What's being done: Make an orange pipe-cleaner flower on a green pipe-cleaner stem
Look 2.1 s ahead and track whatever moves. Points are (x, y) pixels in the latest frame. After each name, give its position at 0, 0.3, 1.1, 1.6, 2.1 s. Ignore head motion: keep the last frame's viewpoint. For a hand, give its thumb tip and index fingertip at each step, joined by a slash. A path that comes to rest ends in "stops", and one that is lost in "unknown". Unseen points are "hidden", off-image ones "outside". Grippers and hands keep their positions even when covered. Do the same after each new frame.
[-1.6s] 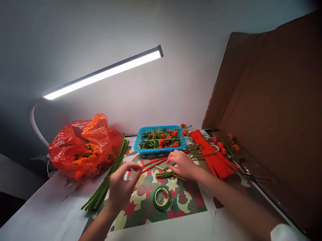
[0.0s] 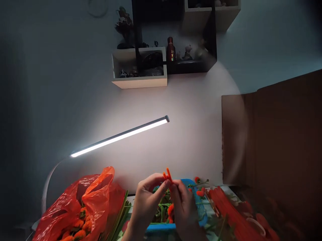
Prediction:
orange pipe cleaner: (169, 176) (160, 174) (163, 181) (166, 183) (167, 184)
left hand: (170, 180)/(172, 179) (151, 175)/(154, 175) (162, 184)/(162, 184) (167, 186)/(167, 187) (167, 186)/(167, 188)
right hand: (171, 184)/(165, 187) (171, 184)/(166, 188) (175, 189)/(173, 195) (176, 189)/(174, 198) (175, 190)/(173, 200)

